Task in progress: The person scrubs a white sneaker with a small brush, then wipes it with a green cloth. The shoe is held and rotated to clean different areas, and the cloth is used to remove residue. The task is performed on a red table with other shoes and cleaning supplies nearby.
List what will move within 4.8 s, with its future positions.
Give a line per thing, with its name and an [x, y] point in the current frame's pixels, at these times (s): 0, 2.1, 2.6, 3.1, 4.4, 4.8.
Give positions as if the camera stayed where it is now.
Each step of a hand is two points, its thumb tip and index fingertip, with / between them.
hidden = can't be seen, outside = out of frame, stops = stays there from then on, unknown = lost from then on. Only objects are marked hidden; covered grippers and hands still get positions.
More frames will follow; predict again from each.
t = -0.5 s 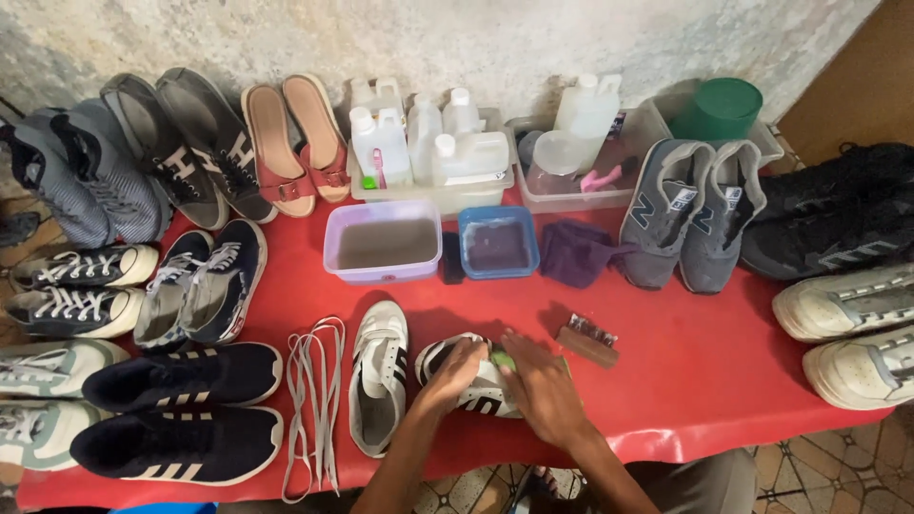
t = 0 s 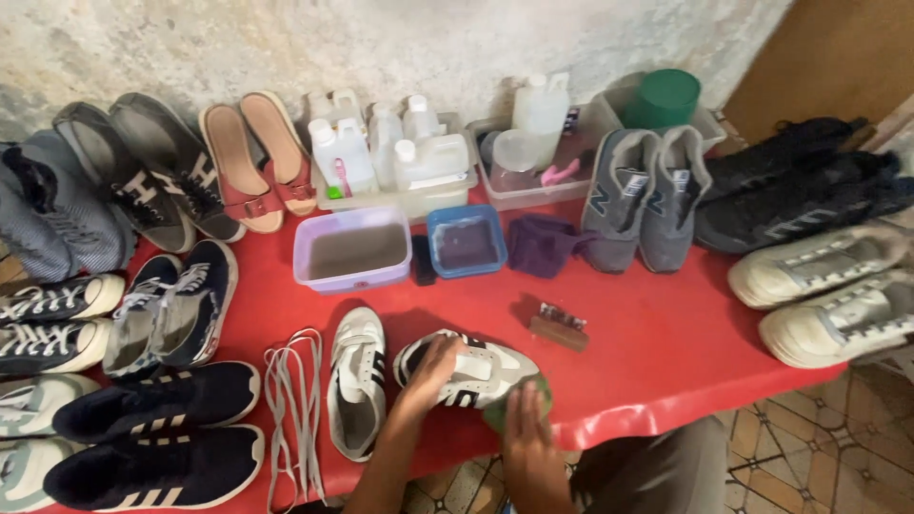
green cloth: [517, 405] hidden hidden [582, 438] [542, 417] [537, 400]

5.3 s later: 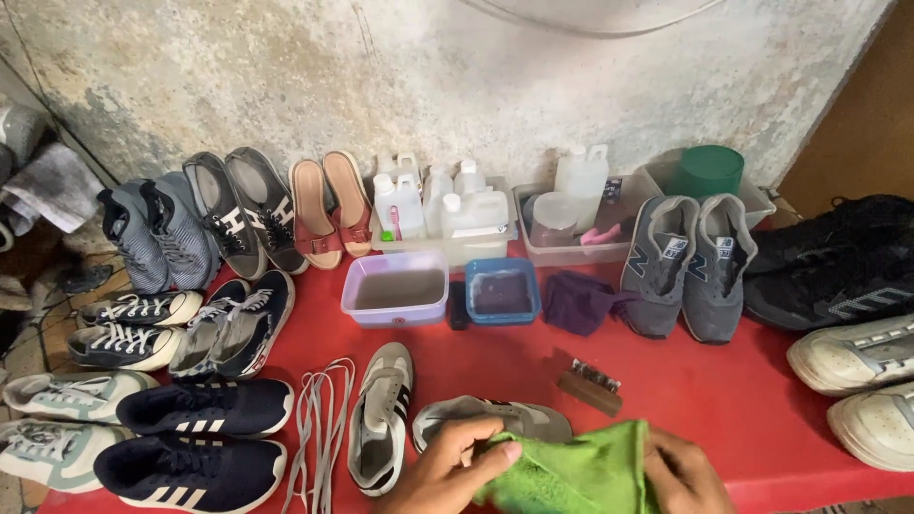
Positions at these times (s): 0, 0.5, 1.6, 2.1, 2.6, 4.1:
green cloth: [571, 471] [541, 486] [510, 455] [573, 445] [617, 438] [592, 434]
left hand: [516, 443]/[529, 427] [501, 434]/[511, 430] [474, 432]/[461, 429] unknown

